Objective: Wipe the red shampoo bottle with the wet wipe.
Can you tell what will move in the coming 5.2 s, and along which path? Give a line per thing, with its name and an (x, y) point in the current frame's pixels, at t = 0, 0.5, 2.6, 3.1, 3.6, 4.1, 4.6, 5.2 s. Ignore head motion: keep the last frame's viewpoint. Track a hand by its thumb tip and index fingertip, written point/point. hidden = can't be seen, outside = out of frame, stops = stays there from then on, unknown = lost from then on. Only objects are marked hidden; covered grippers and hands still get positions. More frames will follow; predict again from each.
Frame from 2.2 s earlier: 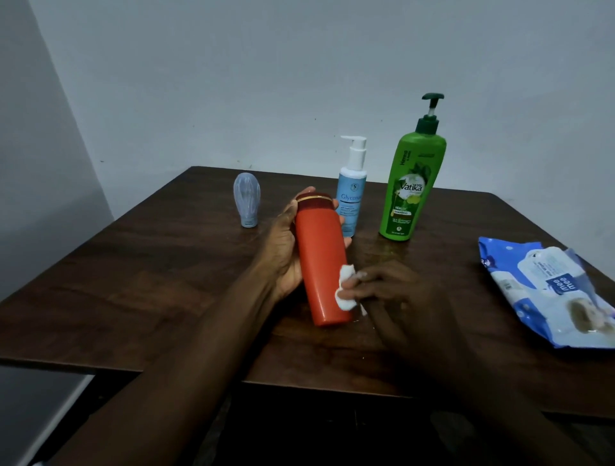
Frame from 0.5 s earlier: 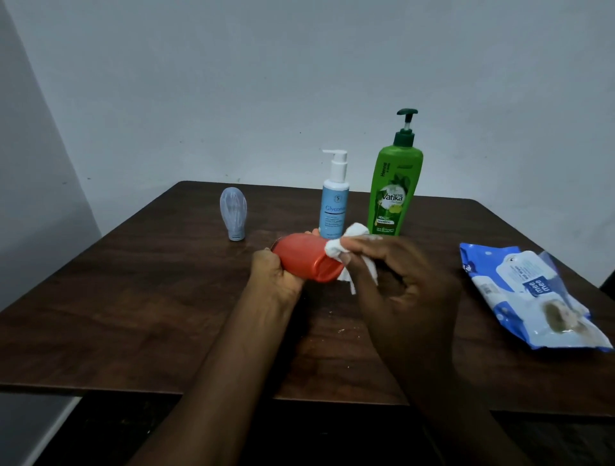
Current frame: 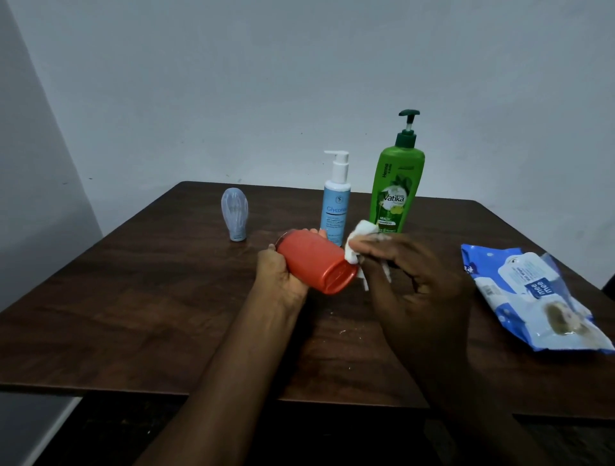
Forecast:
red shampoo bottle: hidden (308, 261) (334, 270) (338, 281) (349, 275) (349, 274) (353, 265) (359, 274)
white wet wipe: hidden (340, 272) (357, 210) (326, 195) (367, 199) (368, 202) (365, 201) (383, 200)

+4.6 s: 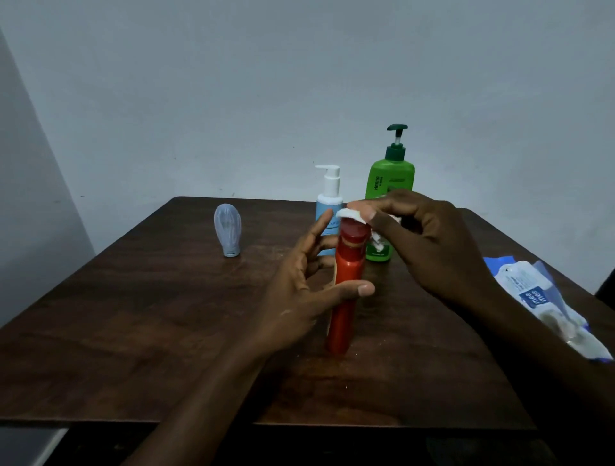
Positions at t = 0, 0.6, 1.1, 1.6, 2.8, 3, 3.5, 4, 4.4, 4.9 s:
red shampoo bottle: (346, 281) (352, 289) (356, 293) (352, 289) (336, 286) (326, 280) (318, 293) (304, 292) (304, 297) (299, 272)
white wet wipe: (356, 216) (374, 215) (370, 229) (379, 241) (351, 264) (343, 285) (340, 238) (312, 310) (313, 236) (288, 297)
left hand: (370, 293)/(332, 209) (375, 306)/(359, 238) (374, 310)/(362, 245) (343, 271)/(353, 241) (324, 238)/(320, 212) (336, 221)/(316, 214) (321, 229)/(335, 221) (285, 220)/(326, 230) (269, 224)/(321, 233) (280, 217)/(315, 232)
right hand: (365, 209)/(351, 208) (352, 216)/(346, 217) (374, 222)/(363, 220) (383, 235)/(381, 217) (349, 289)/(347, 269) (346, 303)/(340, 288) (322, 232)/(323, 218) (311, 321)/(303, 305) (298, 229)/(298, 220) (289, 322)/(274, 307)

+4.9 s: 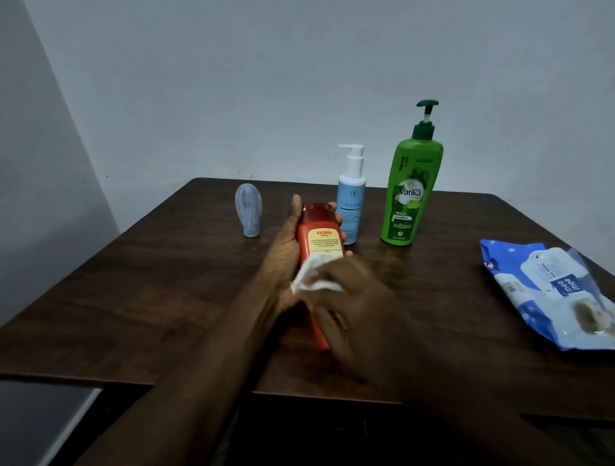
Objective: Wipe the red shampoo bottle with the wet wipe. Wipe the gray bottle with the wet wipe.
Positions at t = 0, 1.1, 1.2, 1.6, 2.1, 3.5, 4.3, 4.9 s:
red shampoo bottle: (322, 252) (319, 250) (327, 245) (326, 239) (323, 221) (299, 191) stops
white wet wipe: (313, 275) (361, 263) (373, 249) (360, 270) (352, 275) (325, 263) (326, 260) (333, 256)
small gray bottle: (249, 209) (249, 209) (249, 209) (249, 209) (249, 209) (249, 209) (250, 205) (266, 196)
left hand: (305, 195)/(339, 212) (275, 194)/(318, 203) (280, 205)/(320, 207) (279, 213)/(317, 213) (319, 156)/(321, 168) (295, 154)/(300, 144) (261, 233)/(241, 210) (275, 225)/(264, 211)
right hand: (314, 299)/(299, 284) (371, 270)/(366, 252) (379, 257)/(378, 241) (373, 286)/(367, 271) (346, 259)/(346, 249) (329, 256)/(323, 245) (329, 255)/(324, 244) (333, 251)/(330, 237)

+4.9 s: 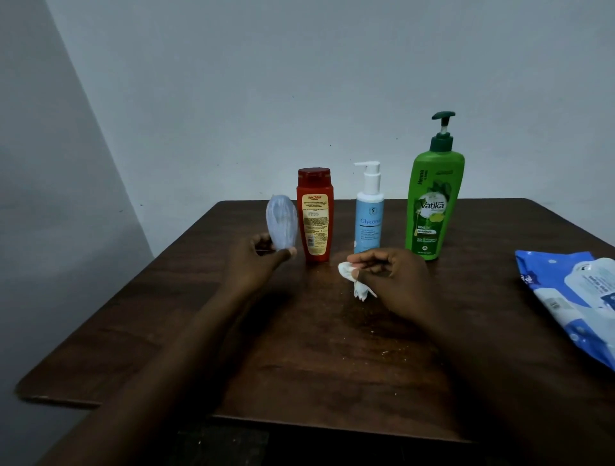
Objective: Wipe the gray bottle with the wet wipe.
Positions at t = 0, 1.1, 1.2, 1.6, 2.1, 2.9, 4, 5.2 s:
white wet wipe: (354, 278) (359, 294) (364, 296) (359, 242) (369, 271) (366, 292) (345, 296) (374, 270)
small gray bottle: (282, 223) (352, 271) (353, 271) (352, 280) (344, 278) (355, 277) (352, 311) (356, 310)
left hand: (294, 248)/(282, 234) (380, 326)/(354, 291) (374, 327)/(356, 292) (368, 317)/(356, 291) (359, 313)/(354, 289) (377, 326)/(356, 299) (371, 323)/(354, 300) (374, 339)/(345, 300)
right hand: (354, 272)/(349, 258) (379, 309)/(362, 287) (383, 305)/(368, 286) (365, 242)/(361, 224) (371, 275)/(370, 254) (392, 293)/(372, 279) (359, 300)/(347, 288) (364, 279)/(376, 276)

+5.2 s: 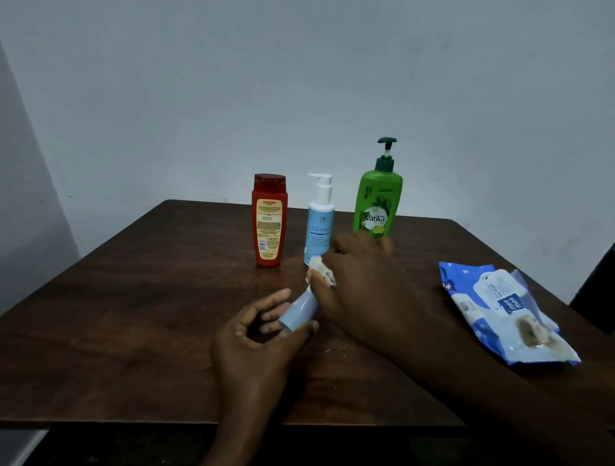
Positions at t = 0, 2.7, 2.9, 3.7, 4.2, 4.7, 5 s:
white wet wipe: (321, 270) (364, 258) (368, 229) (334, 266) (357, 211) (369, 216) (356, 259)
small gray bottle: (303, 306) (324, 256) (334, 254) (319, 276) (340, 250) (343, 245) (337, 239)
left hand: (318, 334)/(294, 297) (298, 289)/(292, 260) (324, 290)/(309, 259) (334, 283)/(309, 258) (336, 283)/(315, 256) (331, 277)/(325, 259) (328, 269)/(325, 243)
right hand: (312, 278)/(323, 276) (366, 244)/(351, 240) (368, 231)/(353, 224) (345, 277)/(332, 253) (365, 212)/(365, 198) (373, 224)/(359, 205) (359, 261)/(367, 236)

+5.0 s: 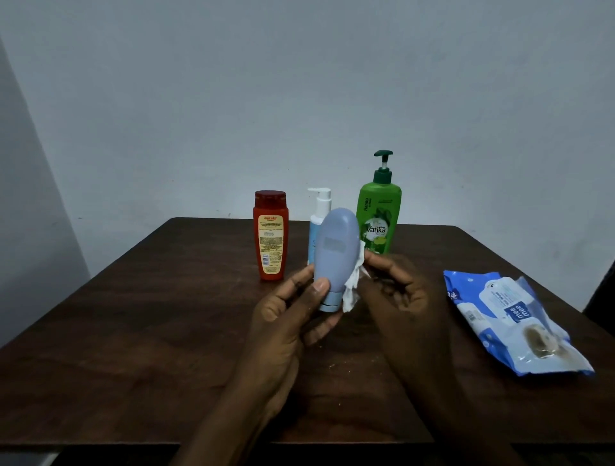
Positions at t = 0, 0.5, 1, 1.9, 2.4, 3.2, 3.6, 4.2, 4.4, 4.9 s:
white wet wipe: (355, 277) (343, 232) (333, 284) (331, 273) (333, 287) (348, 300) (341, 268) (333, 253) (330, 259) (335, 253)
small gray bottle: (335, 258) (336, 265) (315, 256) (309, 261) (305, 276) (319, 279) (327, 282) stops
left hand: (326, 288)/(324, 261) (338, 295)/(335, 266) (315, 273)/(324, 264) (310, 273)/(330, 263) (311, 268)/(334, 254) (327, 295)/(328, 275) (328, 292)/(331, 272) (329, 292)/(334, 278) (321, 288)/(328, 274) (321, 289)/(331, 272)
right hand: (358, 278)/(364, 254) (356, 239)/(350, 212) (344, 313)/(337, 293) (341, 295)/(335, 277) (339, 296)/(338, 280) (358, 313)/(356, 300) (351, 275)/(349, 256) (344, 256)/(345, 244) (342, 269)/(340, 255) (343, 262)/(343, 250)

